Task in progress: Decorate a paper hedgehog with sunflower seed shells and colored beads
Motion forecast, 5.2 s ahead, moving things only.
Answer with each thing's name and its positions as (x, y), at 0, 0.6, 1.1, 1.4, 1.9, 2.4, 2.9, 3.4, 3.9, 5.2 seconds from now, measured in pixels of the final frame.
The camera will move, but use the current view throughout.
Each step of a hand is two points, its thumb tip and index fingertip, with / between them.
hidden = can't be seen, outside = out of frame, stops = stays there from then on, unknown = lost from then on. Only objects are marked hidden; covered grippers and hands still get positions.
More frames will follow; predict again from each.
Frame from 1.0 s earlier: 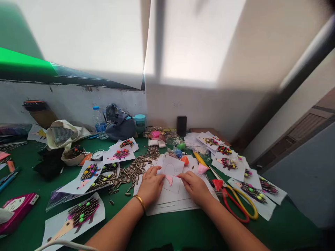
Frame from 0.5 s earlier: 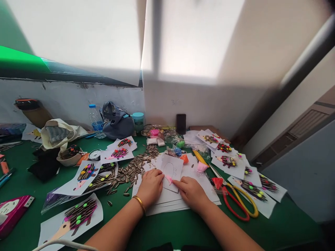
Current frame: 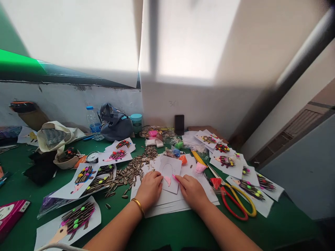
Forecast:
left hand: (160, 183)/(164, 180) (159, 182)/(166, 174) (165, 189)/(165, 178) stops
right hand: (181, 184)/(175, 175) (185, 180)/(177, 175) (182, 188)/(174, 182) (181, 188)/(173, 183) (181, 189)/(173, 182) (181, 188)/(173, 182) (182, 191)/(174, 183) stops

